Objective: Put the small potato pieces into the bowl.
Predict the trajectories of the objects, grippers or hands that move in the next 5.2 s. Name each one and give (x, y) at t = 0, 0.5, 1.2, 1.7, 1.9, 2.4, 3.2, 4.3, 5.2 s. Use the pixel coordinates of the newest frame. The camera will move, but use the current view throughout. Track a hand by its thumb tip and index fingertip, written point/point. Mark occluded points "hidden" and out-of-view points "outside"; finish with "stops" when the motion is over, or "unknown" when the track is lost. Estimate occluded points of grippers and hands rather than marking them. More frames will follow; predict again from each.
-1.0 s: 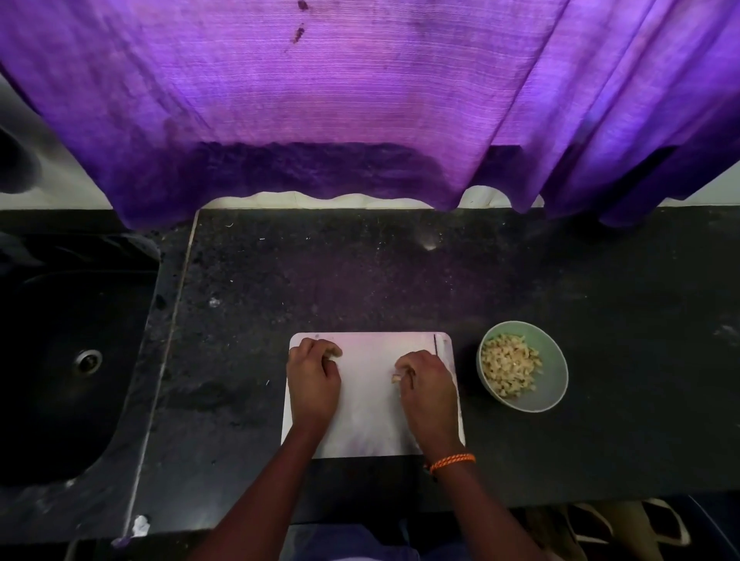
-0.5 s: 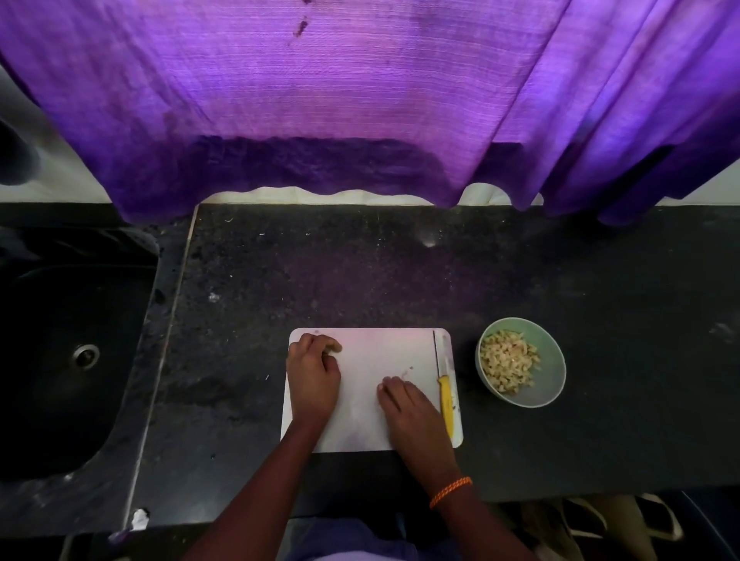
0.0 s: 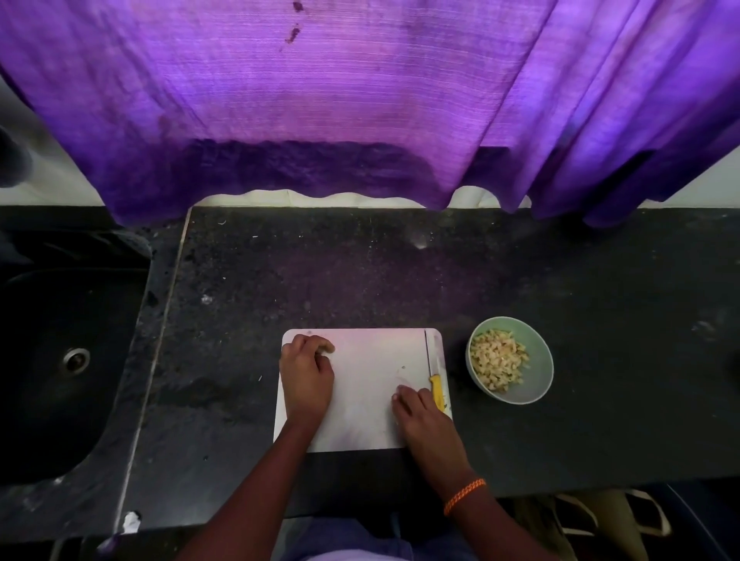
small bunch of chopped potato pieces: hidden hidden (402, 386) (402, 386) (402, 386) hidden hidden (499, 344) hidden
right hand: (412, 432)/(401, 405) (406, 408)/(391, 385) (492, 341)/(489, 339) (501, 347)/(501, 339) (497, 347)/(494, 339) (405, 409)/(397, 378) (409, 430)/(395, 404) (512, 350)/(503, 339) (418, 442)/(407, 409)

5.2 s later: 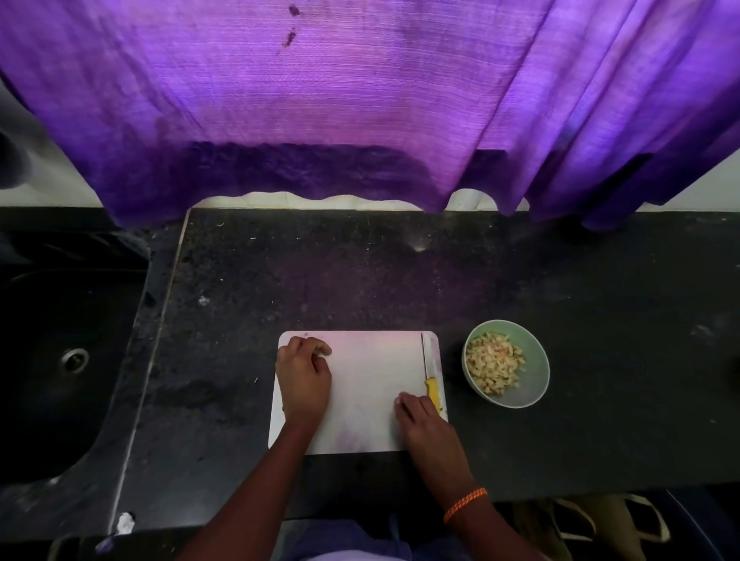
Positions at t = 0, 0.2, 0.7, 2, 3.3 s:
right hand: (413, 445)/(403, 412) (410, 442)/(400, 424) (405, 399)/(401, 387) (465, 323)/(465, 324) (502, 357)/(500, 358)

